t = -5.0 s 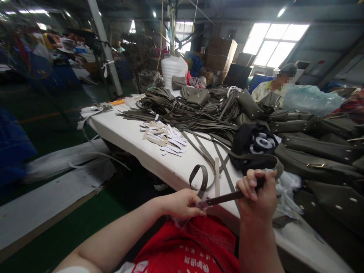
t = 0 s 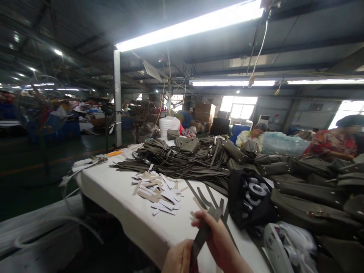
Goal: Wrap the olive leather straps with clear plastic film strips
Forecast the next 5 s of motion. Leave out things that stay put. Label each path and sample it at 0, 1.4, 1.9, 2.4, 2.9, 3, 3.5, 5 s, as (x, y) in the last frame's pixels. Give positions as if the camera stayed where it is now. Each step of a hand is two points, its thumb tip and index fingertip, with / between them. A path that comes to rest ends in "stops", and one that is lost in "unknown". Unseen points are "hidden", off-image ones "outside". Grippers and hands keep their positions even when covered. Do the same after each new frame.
olive leather straps with punched holes: (203, 234) (206, 166) (189, 202) (169, 243) (198, 237) (204, 235) (197, 243) (225, 206)
clear plastic film sleeve: (194, 259) (175, 208) (103, 249) outside (186, 254) (194, 250) (186, 268) (194, 248)
left hand: (192, 241)/(196, 266) (194, 199)/(196, 194) outside outside (194, 244)/(206, 264) (193, 240)/(208, 261) (191, 236)/(206, 253) (226, 188)/(237, 206)
right hand: (203, 211)/(196, 215) (216, 142)/(209, 151) unknown

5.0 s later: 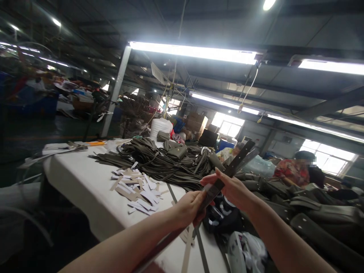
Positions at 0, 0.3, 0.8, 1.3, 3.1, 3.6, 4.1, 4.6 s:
olive leather straps with punched holes: (204, 203) (206, 204) (202, 210) (180, 227) (174, 240) (172, 198) (171, 172) (162, 171)
clear plastic film sleeve: (173, 235) (175, 238) (171, 238) (168, 237) (168, 233) (170, 196) (171, 172) (162, 171)
left hand: (208, 189)/(213, 206) (211, 190)/(215, 209) (212, 189)/(217, 207) (216, 182)/(219, 200) (136, 168)/(137, 174) unknown
right hand: (218, 170)/(205, 182) (231, 164)/(215, 173) (247, 153)/(248, 151) (229, 165)/(223, 164) outside unknown

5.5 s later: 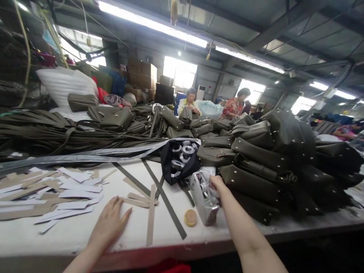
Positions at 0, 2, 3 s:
bundle of translucent plastic film strips: (209, 182) hidden (202, 176)
left hand: (128, 210)/(120, 200) (125, 209)/(122, 201) (193, 177)/(194, 171)

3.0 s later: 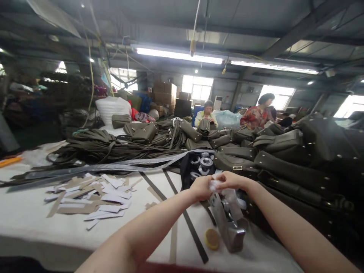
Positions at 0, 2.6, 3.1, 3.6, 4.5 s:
bundle of translucent plastic film strips: (222, 190) (219, 173) (228, 165) (232, 172) (228, 168)
left hand: (213, 191)/(214, 184) (203, 138)/(202, 140) (210, 137)/(208, 139) (236, 141)/(233, 143) (216, 134)/(213, 136)
right hand: (216, 189)/(218, 189) (229, 169)/(233, 175) (242, 164)/(242, 165) (238, 170)/(238, 169) (241, 173)/(237, 174)

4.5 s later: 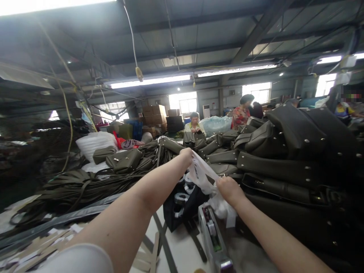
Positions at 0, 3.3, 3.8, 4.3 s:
bundle of translucent plastic film strips: (209, 182) hidden (87, 222) (85, 243)
right hand: (222, 185)/(219, 187) (169, 195)/(170, 198) unknown

